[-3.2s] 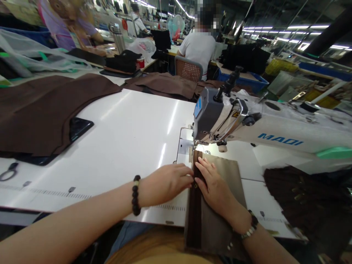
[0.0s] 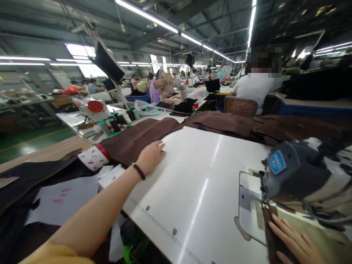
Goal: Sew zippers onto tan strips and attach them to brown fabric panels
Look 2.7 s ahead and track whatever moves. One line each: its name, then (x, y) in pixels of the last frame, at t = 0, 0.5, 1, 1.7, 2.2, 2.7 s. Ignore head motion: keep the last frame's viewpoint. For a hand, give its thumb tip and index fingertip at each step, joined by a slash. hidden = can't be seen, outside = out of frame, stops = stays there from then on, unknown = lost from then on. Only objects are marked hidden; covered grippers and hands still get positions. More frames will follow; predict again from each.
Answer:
tan strip with brown zipper: (308, 253) hidden hidden outside outside outside
brown fabric panel with slit: (140, 139) (144, 137) (154, 142) (207, 197) (203, 198) (204, 200)
left hand: (167, 155)/(167, 149) (150, 145)/(146, 143) (176, 140)/(178, 142) outside/(237, 236) outside/(241, 240) outside/(249, 263)

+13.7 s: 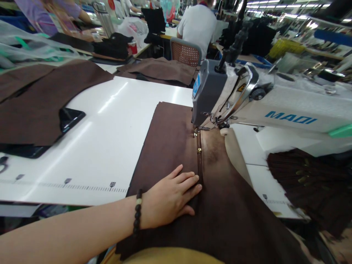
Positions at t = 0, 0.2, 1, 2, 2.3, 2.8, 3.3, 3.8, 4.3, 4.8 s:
tan strip with brown zipper: (235, 155) (235, 155) (234, 154) (235, 152) (234, 149) (234, 147) stops
brown fabric panel with slit: (195, 180) (195, 180) (195, 176) (195, 174) (195, 168) (194, 158) (191, 153) (190, 150) stops
left hand: (198, 214)/(202, 187) (198, 213)/(202, 188) (201, 216)/(204, 188) (202, 211)/(205, 185) (200, 201)/(204, 179) (198, 185)/(201, 166) (196, 172)/(200, 157) (194, 168)/(197, 157) (193, 175)/(197, 157) (194, 176)/(198, 156)

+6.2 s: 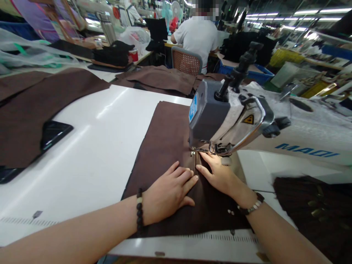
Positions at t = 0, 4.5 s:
tan strip with brown zipper: (238, 166) (225, 207)
brown fabric panel with slit: (188, 172) (240, 168)
left hand: (196, 204)/(199, 179) (184, 165)/(187, 166)
right hand: (198, 164)/(197, 155) (229, 241)/(218, 222)

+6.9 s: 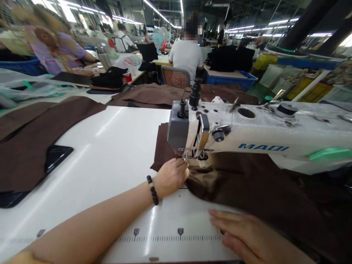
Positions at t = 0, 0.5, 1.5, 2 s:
brown fabric panel with slit: (217, 175) (216, 174) (207, 171) (208, 175)
left hand: (188, 172)/(184, 175) (188, 197)/(182, 177) (188, 186)/(183, 163) (188, 186)/(183, 163)

